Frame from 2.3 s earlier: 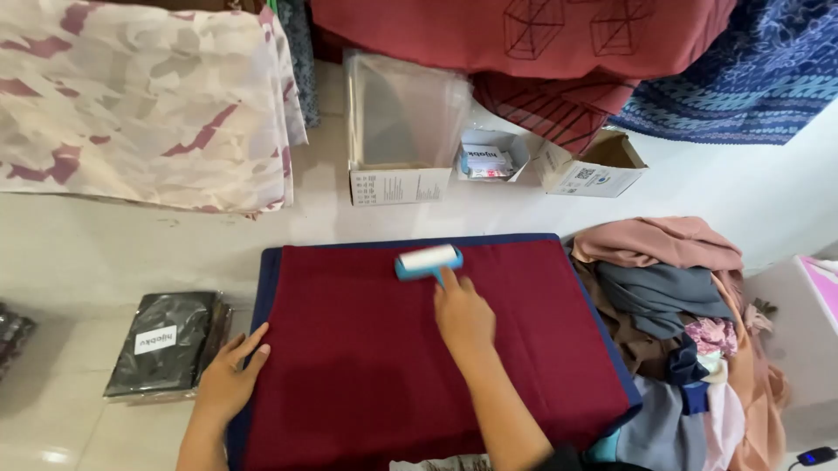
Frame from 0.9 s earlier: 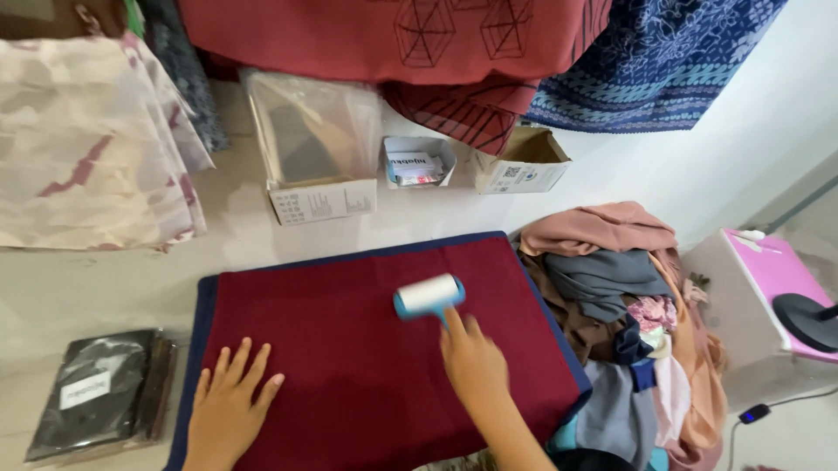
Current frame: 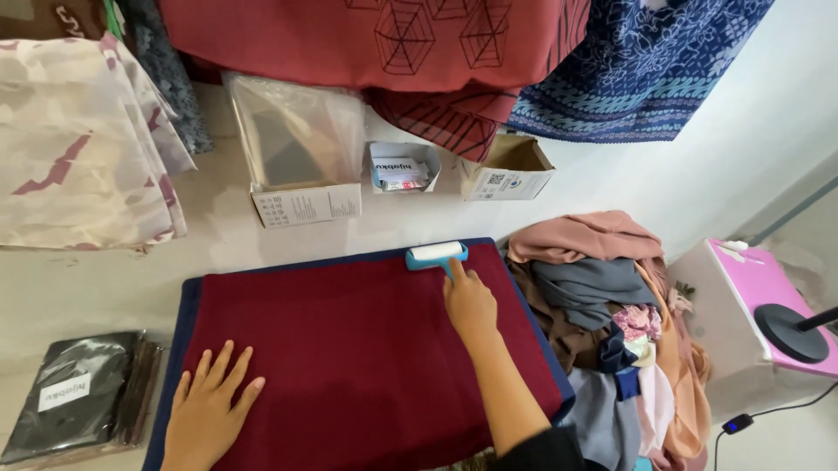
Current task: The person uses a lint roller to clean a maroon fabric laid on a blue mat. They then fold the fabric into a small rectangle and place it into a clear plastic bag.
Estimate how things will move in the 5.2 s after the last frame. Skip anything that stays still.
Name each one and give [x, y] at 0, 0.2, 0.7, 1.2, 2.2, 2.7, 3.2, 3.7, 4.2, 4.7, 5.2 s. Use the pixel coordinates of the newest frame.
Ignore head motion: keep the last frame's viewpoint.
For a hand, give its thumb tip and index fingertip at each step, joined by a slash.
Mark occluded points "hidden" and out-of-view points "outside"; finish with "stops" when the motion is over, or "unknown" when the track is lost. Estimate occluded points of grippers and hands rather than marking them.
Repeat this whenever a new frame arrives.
blue lint roller: [439, 259] [466, 318] [508, 314] [491, 271] [533, 157] [558, 175] stops
maroon fabric: [360, 366] [360, 366] [360, 366] [360, 366] [360, 366] [360, 366] [371, 344] [371, 349] [379, 397] outside outside
left hand: [261, 385]/[245, 353] [263, 387]/[247, 353] [261, 392]/[244, 355] [263, 389]/[244, 358] [262, 390]/[245, 362] [240, 351]/[223, 326] [215, 313]/[193, 308] [208, 308]/[196, 304] [166, 329]/[150, 322] outside outside
right hand: [448, 283]/[453, 264] [481, 358]/[485, 330] [526, 347]/[530, 322] [506, 296]/[510, 276] [559, 174]/[557, 155] [531, 258]/[532, 258] [494, 266]/[498, 251] [501, 261]/[502, 255] [556, 273]/[562, 264] [583, 411]/[579, 410] [579, 422]/[576, 422]

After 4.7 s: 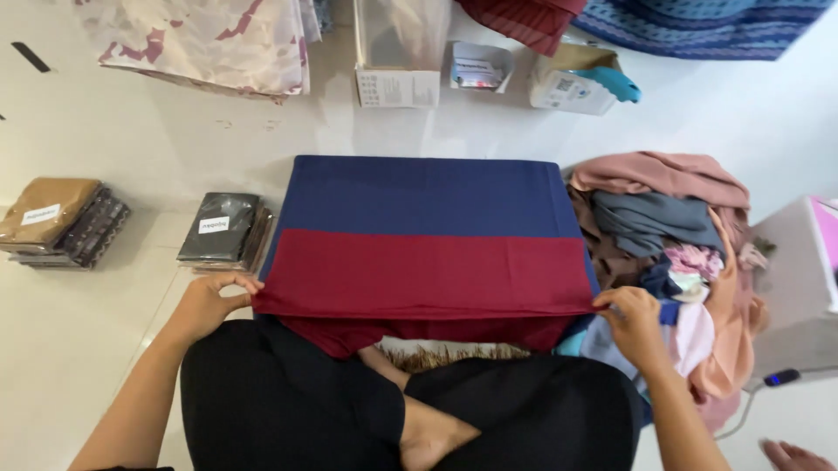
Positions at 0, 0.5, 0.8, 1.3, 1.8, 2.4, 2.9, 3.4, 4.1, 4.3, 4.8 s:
maroon fabric: [426, 285] [433, 288] [431, 271] [430, 270] [429, 278] [429, 282] [423, 269] [443, 282] [438, 230] [423, 213] [418, 224]
left hand: [258, 298]/[255, 295] [263, 299]/[269, 290] [255, 205]/[258, 199] [262, 241]/[260, 242] [262, 289]/[269, 284] [303, 223]/[302, 220] [269, 204]/[263, 197] [211, 152]/[203, 145] [235, 86]/[233, 80] [267, 114]/[266, 108] [304, 158]/[304, 154]
right hand: [599, 310]/[595, 306] [594, 319]/[590, 316] [621, 225]/[619, 218] [616, 281]/[615, 271] [601, 327]/[595, 312] [561, 243]/[559, 232] [596, 227]/[597, 223] [727, 198]/[728, 186] [675, 119]/[675, 121] [609, 133]/[609, 134] [555, 154]/[553, 153]

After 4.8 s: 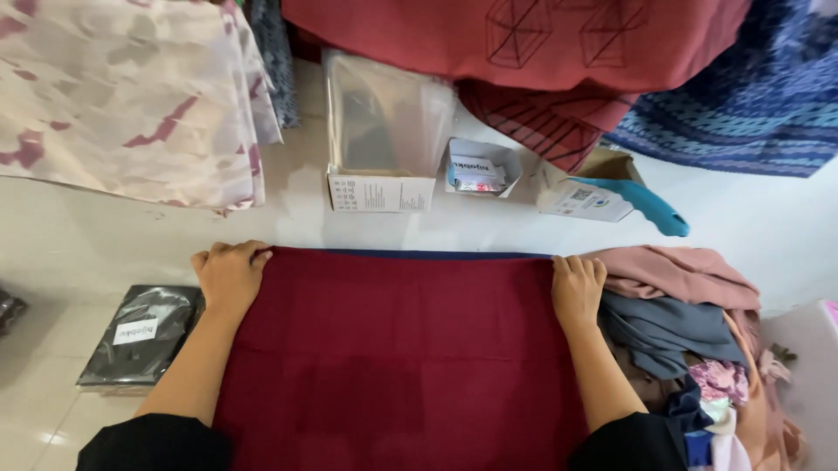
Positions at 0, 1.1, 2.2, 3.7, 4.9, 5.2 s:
blue lint roller: [636, 199] [636, 199] [494, 367] [545, 327] [561, 273] [586, 350]
left hand: [263, 257]/[263, 252] [308, 303]/[296, 273] [257, 386]/[256, 352] [253, 394]/[250, 360] [237, 366]/[231, 346] [241, 371]/[228, 352]
right hand: [557, 261]/[555, 260] [526, 306]/[541, 283] [560, 399]/[559, 357] [563, 366]/[568, 326] [576, 311]/[583, 282] [605, 401]/[615, 363]

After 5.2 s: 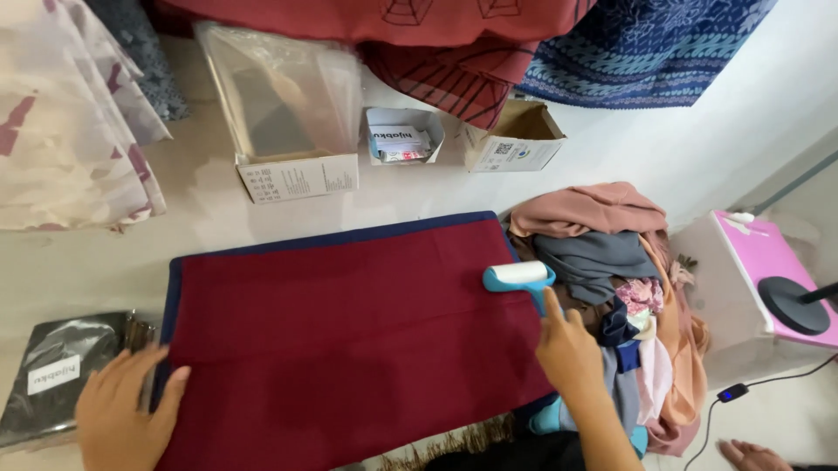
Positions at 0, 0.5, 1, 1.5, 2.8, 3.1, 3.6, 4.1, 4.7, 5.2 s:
blue lint roller: [522, 280] [443, 246] [454, 283] [383, 255] [314, 261] [336, 317] [180, 293] [286, 313] [299, 314] [518, 251]
left hand: [180, 373]/[160, 358] [198, 376]/[186, 362] [191, 376]/[173, 348] [197, 374]/[183, 355] [195, 372]/[186, 353] [195, 372]/[188, 353] [188, 374]/[182, 355] [196, 374]/[189, 356] [194, 376]/[186, 357] [181, 377]/[174, 357]
right hand: [544, 322]/[549, 287] [459, 283]/[461, 249] [474, 326]/[474, 289] [401, 285]/[400, 254] [334, 301]/[332, 268] [374, 343]/[365, 309] [235, 299]/[217, 281] [325, 342]/[318, 314] [336, 343]/[329, 310] [545, 274]/[547, 249]

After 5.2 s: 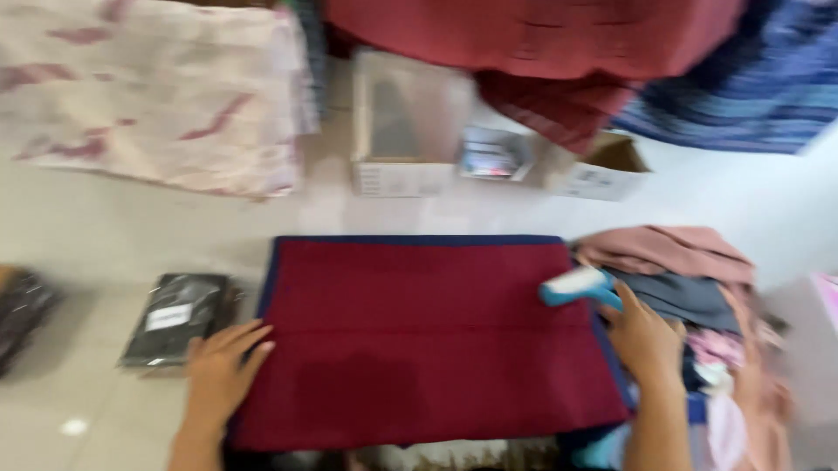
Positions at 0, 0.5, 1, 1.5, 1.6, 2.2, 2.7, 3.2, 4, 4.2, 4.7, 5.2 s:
blue lint roller: [581, 288] [383, 300] [587, 300] [433, 278] [451, 274] [575, 271] [627, 174] [635, 194] stops
maroon fabric: [422, 335] [422, 335] [422, 335] [422, 335] [422, 335] [422, 335] [422, 335] [422, 335] [422, 335] [422, 335] [436, 320] [428, 296]
left hand: [269, 347]/[266, 330] [342, 284]/[339, 262] [328, 297]/[322, 269] [329, 298]/[322, 270] [327, 298]/[320, 270] [327, 303]/[321, 276] [319, 289]/[313, 265] [340, 419]/[346, 372] [256, 445]/[284, 402] [242, 443]/[270, 409] [257, 359]/[261, 360] [289, 249]/[282, 258]
right hand: [607, 315]/[610, 291] [427, 291]/[412, 280] [635, 299]/[610, 278] [477, 266]/[450, 254] [499, 269]/[471, 250] [628, 279]/[605, 260] [664, 204]/[665, 185] [686, 240]/[707, 234] [576, 433]/[552, 397] [600, 428]/[581, 397] [619, 360]/[613, 352] [570, 265]/[573, 266]

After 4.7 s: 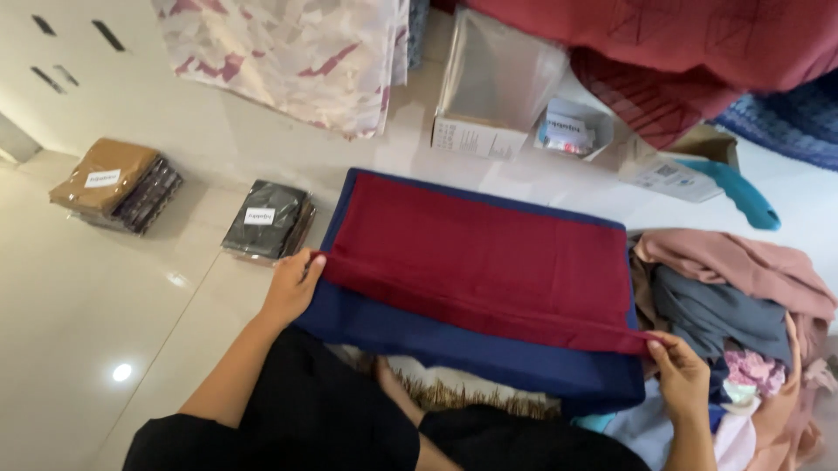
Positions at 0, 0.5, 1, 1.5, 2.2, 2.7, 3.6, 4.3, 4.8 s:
maroon fabric: [482, 264] [477, 243] [459, 251] [464, 247] [482, 254] [480, 245] [462, 293] [456, 289] [456, 289]
left hand: [321, 259]/[323, 262] [359, 170]/[351, 177] [345, 190]/[336, 194] [352, 184]/[345, 186] [360, 182]/[353, 178] [356, 176]/[353, 166] [333, 219]/[331, 215] [433, 276]/[434, 252] [359, 270]/[345, 234]
right hand: [655, 345]/[651, 336] [632, 242]/[635, 244] [608, 243]/[618, 244] [612, 239]/[621, 232] [616, 252]/[618, 244] [628, 243]/[631, 233] [630, 279]/[632, 281] [483, 292]/[490, 266] [578, 303]/[596, 278]

